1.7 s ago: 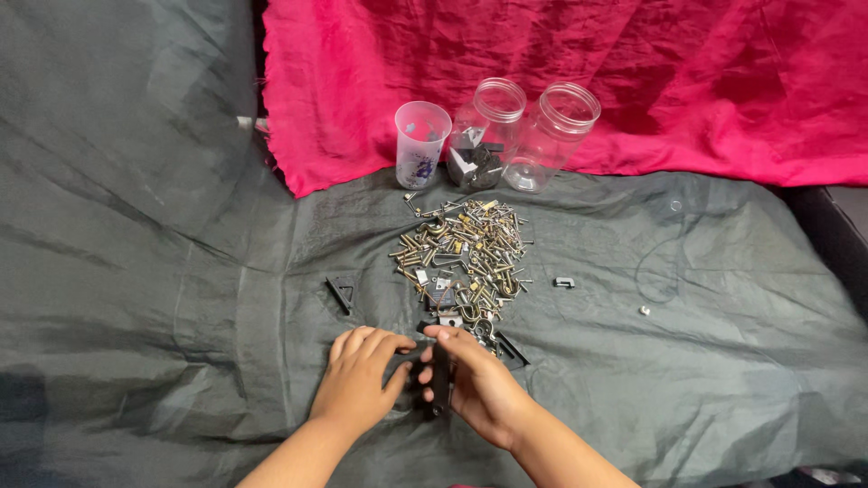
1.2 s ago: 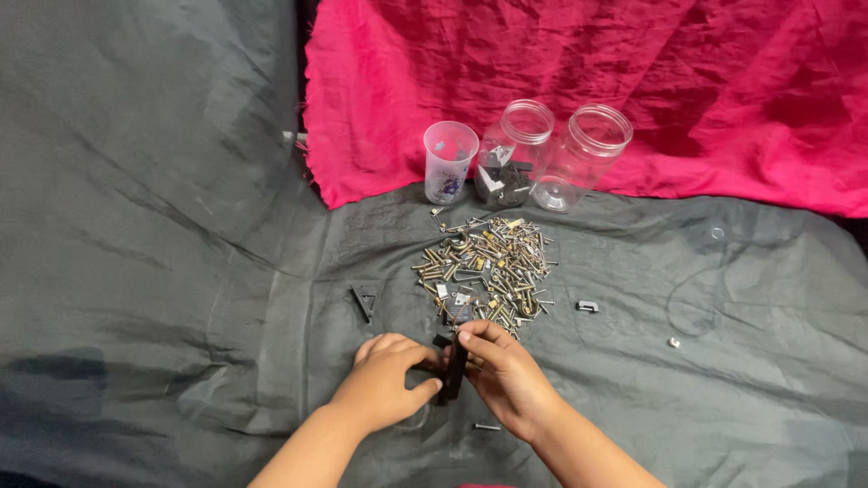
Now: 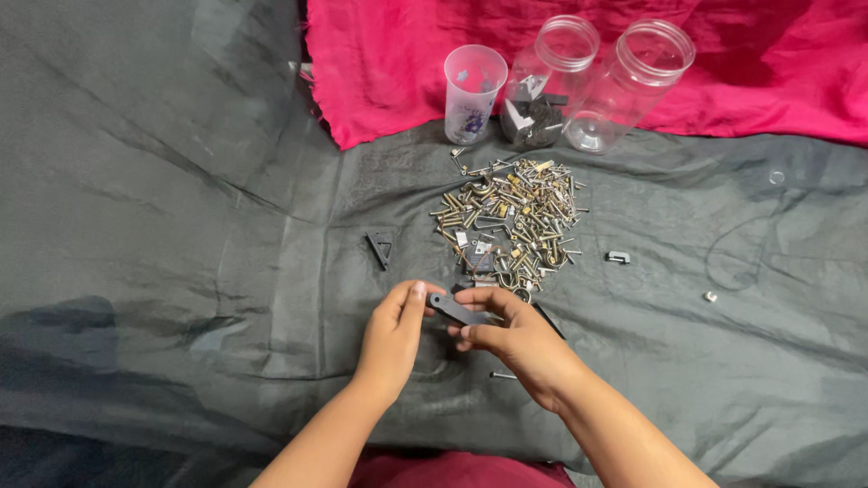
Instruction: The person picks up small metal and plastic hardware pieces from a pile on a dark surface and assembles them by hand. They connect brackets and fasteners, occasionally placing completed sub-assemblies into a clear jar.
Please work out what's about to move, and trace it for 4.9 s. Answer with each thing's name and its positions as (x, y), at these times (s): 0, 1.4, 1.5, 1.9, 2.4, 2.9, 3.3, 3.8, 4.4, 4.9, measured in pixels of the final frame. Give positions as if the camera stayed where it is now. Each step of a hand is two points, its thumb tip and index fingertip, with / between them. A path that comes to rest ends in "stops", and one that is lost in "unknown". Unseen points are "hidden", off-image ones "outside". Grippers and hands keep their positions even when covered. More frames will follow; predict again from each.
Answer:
stack of flat black bars: (458, 312) (451, 296) (448, 298) (449, 300) (459, 302) (589, 97) (573, 98) (553, 99) stops
black triangular bracket: (380, 249) (380, 249) (380, 249) (380, 249) (380, 249) (380, 249) (393, 250) (398, 258) (453, 271) (456, 268)
left hand: (419, 286)/(440, 293) (444, 286)/(413, 300) (439, 282)/(402, 308) (433, 274)/(410, 312) (414, 249)/(428, 286) (391, 266)/(368, 217) (411, 277)/(384, 230) (406, 275)/(395, 251) (437, 288)/(439, 279) (437, 279)/(446, 285)
right hand: (469, 332)/(459, 299) (469, 293)/(468, 287) (467, 295)/(466, 288) (470, 283)/(465, 287) (459, 284)/(450, 283) (599, 100)/(595, 85) (628, 50)/(619, 46) (507, 253)/(500, 247) (455, 289)/(457, 296) (463, 281)/(465, 306)

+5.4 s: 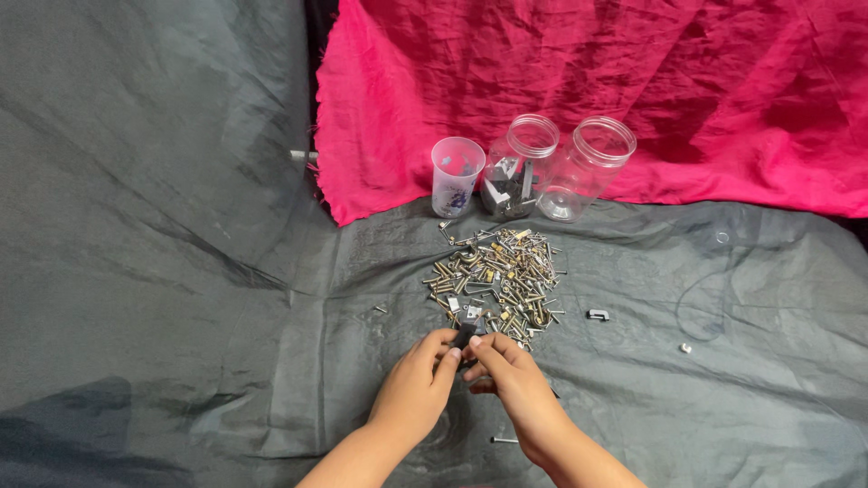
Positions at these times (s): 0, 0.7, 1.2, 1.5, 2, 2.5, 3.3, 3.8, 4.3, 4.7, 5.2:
black triangular bracket: (462, 338) (466, 340) (466, 351) (467, 351) (459, 344) (463, 343) (451, 350) (449, 360) (457, 363) stops
left hand: (454, 352)/(455, 337) (476, 361)/(467, 340) (478, 375)/(474, 374) (475, 376)/(463, 366) (444, 347)/(446, 349) (468, 376)/(460, 354) (449, 354)/(439, 362) (447, 352)/(444, 344) (452, 357)/(452, 352) (460, 360)/(449, 346) (456, 369)/(450, 362)
right hand: (477, 341)/(467, 356) (488, 335)/(471, 349) (489, 336)/(467, 342) (486, 339)/(462, 346) (476, 346)/(459, 353) (478, 348)/(465, 345) (463, 362)/(455, 358) (449, 379)/(445, 371) (454, 378)/(444, 369) (458, 369)/(441, 375) (477, 358)/(475, 354)

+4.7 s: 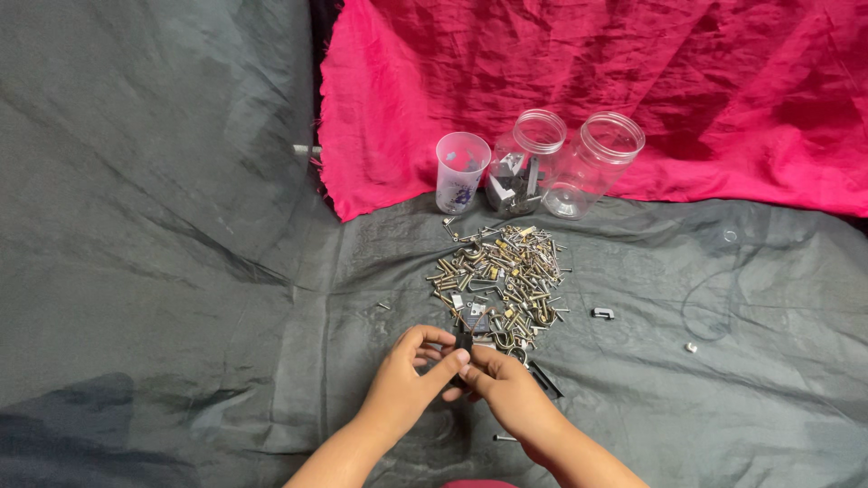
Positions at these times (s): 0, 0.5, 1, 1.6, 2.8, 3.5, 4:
left hand: (462, 354)/(451, 340) (458, 363)/(452, 356) (459, 365)/(463, 343) (445, 340)/(445, 362) (469, 336)/(462, 324) (461, 362)/(456, 342) (448, 360)/(450, 368)
right hand: (460, 363)/(443, 369) (480, 352)/(478, 348) (476, 348)/(463, 358) (462, 348)/(464, 366) (495, 327)/(488, 343) (479, 353)/(473, 337) (478, 377)/(480, 350)

